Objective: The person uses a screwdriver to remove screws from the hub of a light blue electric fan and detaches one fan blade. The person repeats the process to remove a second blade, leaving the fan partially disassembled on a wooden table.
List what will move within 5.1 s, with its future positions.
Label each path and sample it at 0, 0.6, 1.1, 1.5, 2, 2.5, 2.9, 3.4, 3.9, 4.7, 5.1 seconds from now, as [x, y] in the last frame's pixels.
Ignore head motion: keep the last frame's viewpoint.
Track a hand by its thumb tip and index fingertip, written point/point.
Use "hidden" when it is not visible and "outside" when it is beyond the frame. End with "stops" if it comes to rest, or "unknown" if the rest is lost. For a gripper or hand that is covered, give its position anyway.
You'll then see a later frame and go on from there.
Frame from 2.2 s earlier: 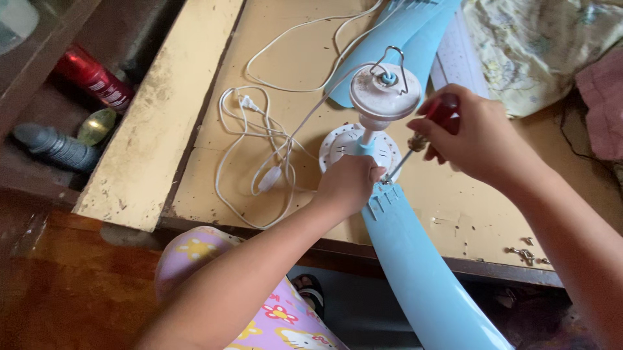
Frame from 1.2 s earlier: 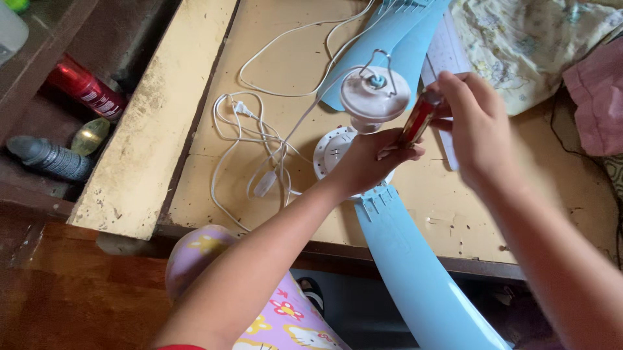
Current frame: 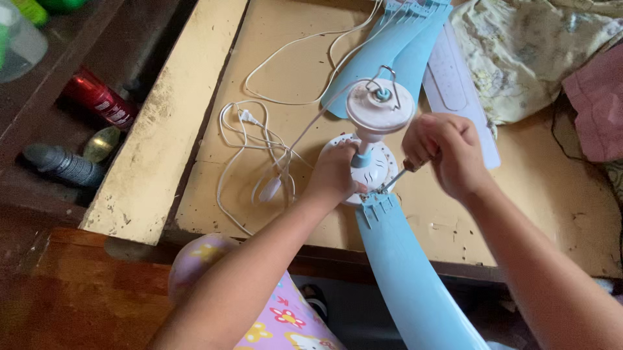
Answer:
red-handled screwdriver: [411, 163] [416, 153] [410, 149] [415, 146] [411, 147] [412, 147] [408, 145] [410, 149] stops
left hand: [365, 191]/[359, 150] [402, 173]/[404, 138] [428, 179]/[420, 143] [417, 169]/[406, 153] [411, 162]/[402, 142] [413, 163]/[405, 143] [415, 167]/[408, 144] [412, 168]/[407, 145] [411, 165]/[404, 145] [415, 163]/[418, 130] [413, 166]/[418, 136]
right hand: [428, 120]/[426, 147] [428, 141]/[423, 112] [410, 147]/[415, 107] [402, 150]/[408, 115] [412, 148]/[424, 120] [406, 156]/[413, 116] [413, 148]/[410, 110] [406, 154]/[404, 118] [403, 152]/[410, 119] [412, 153]/[404, 120] [415, 146]/[416, 108]

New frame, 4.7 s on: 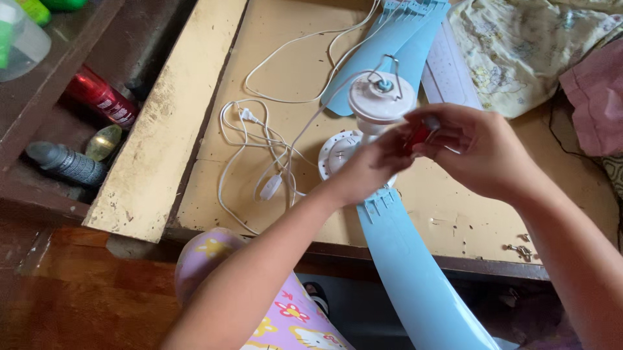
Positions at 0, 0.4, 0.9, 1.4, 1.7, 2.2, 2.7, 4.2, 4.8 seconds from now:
left hand: [418, 158]/[420, 125] [416, 161]/[421, 131] [417, 155]/[424, 132] [416, 160]/[420, 143] [422, 175]/[417, 145] [420, 157]/[421, 134] [420, 162]/[421, 130] [416, 167]/[417, 146] [419, 169]/[426, 140]
right hand: [415, 147]/[407, 115] [418, 140]/[419, 103] [421, 136]/[420, 96] [417, 144]/[413, 103] [415, 142]/[416, 111] [415, 138]/[416, 102] [414, 147]/[408, 108] [411, 149]/[415, 122] [418, 148]/[420, 109]

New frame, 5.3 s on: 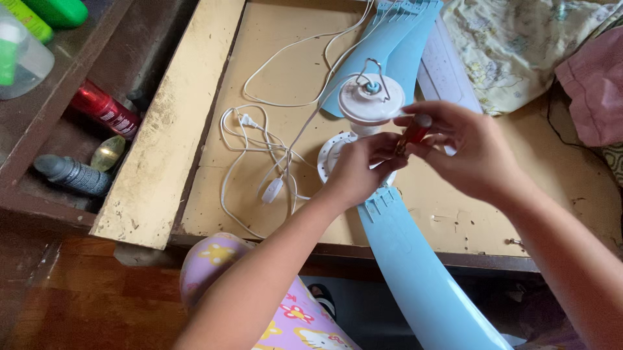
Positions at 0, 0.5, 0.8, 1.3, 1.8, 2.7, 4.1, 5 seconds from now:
red-handled screwdriver: [406, 143] [401, 146] [410, 143] [404, 145] [402, 142] [405, 143] [471, 114] [508, 163]
left hand: [407, 162]/[407, 148] [411, 161]/[405, 134] [410, 160]/[416, 132] [412, 163]/[412, 143] [409, 162]/[406, 139] [408, 165]/[398, 148] [377, 187]/[390, 151] [373, 188]/[380, 185]
right hand: [410, 147]/[406, 109] [397, 159]/[392, 121] [407, 147]/[400, 109] [403, 148]/[399, 110] [406, 147]/[405, 112] [401, 149]/[406, 119] [484, 101]/[503, 63] [471, 204]/[438, 187]

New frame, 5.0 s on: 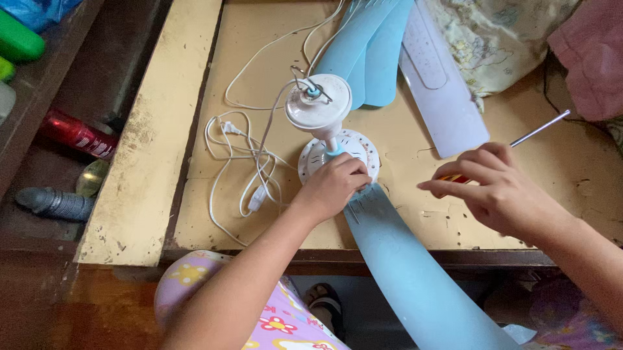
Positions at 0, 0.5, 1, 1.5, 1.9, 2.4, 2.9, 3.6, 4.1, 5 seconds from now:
red-handled screwdriver: [496, 152] [480, 165] [474, 169] [473, 169] [472, 172] [485, 161] [539, 148] [534, 147] [456, 136] [359, 154]
left hand: [361, 188]/[367, 185] [374, 186]/[369, 166] [367, 187]/[361, 176] [367, 184]/[363, 175] [361, 181]/[366, 180] [371, 181]/[363, 172] [518, 235]/[510, 229] [466, 207]/[482, 208] [347, 179]/[342, 182] [335, 176]/[341, 169]
right hand: [462, 197]/[423, 184] [444, 212]/[408, 198] [440, 214]/[404, 198] [442, 214]/[403, 200] [441, 217]/[402, 202] [446, 191]/[416, 181] [517, 174]/[491, 161] [521, 158]/[511, 132] [477, 123]/[494, 88] [369, 148]/[365, 114]

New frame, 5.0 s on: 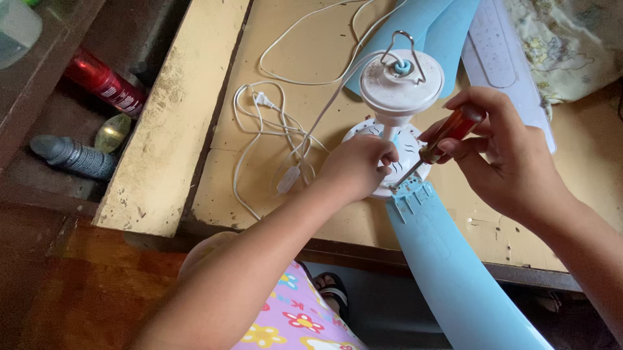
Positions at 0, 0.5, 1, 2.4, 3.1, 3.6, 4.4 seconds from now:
red-handled screwdriver: [436, 148] [435, 147] [424, 147] [438, 148] [408, 173] [451, 150] [427, 146]
left hand: [384, 167]/[391, 160] [398, 175]/[405, 169] [413, 179]/[414, 171] [410, 172]/[423, 144] [416, 116]/[406, 76] [407, 135]/[360, 94] [424, 174]/[424, 142]
right hand: [448, 143]/[456, 102] [447, 141]/[454, 99] [432, 149]/[424, 110] [436, 124]/[442, 100] [386, 146]/[407, 174] [449, 133]/[458, 123] [418, 166]/[406, 123]

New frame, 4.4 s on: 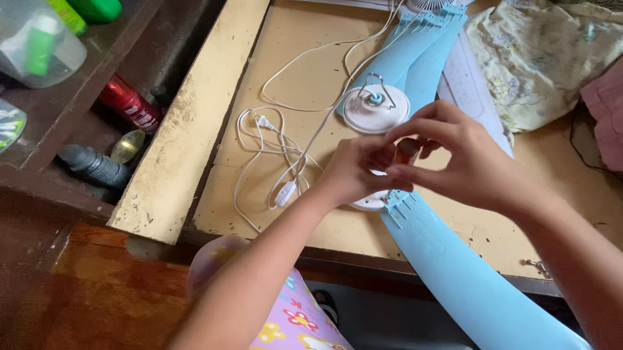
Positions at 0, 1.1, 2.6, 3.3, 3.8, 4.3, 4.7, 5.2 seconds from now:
red-handled screwdriver: [404, 160] [405, 168] [413, 160] [412, 159] [385, 164] [390, 167] [395, 159] [401, 157]
left hand: [403, 185]/[403, 160] [397, 188]/[413, 175] [415, 173]/[421, 144] [403, 176]/[404, 155] [398, 180]/[389, 165] [400, 175]/[382, 163] [400, 175]/[399, 154] [407, 172]/[401, 153]
right hand: [396, 174]/[386, 140] [409, 172]/[396, 141] [412, 170]/[413, 125] [402, 165]/[404, 130] [384, 177]/[381, 139] [392, 179]/[381, 134] [402, 166]/[387, 128] [405, 160]/[397, 125]

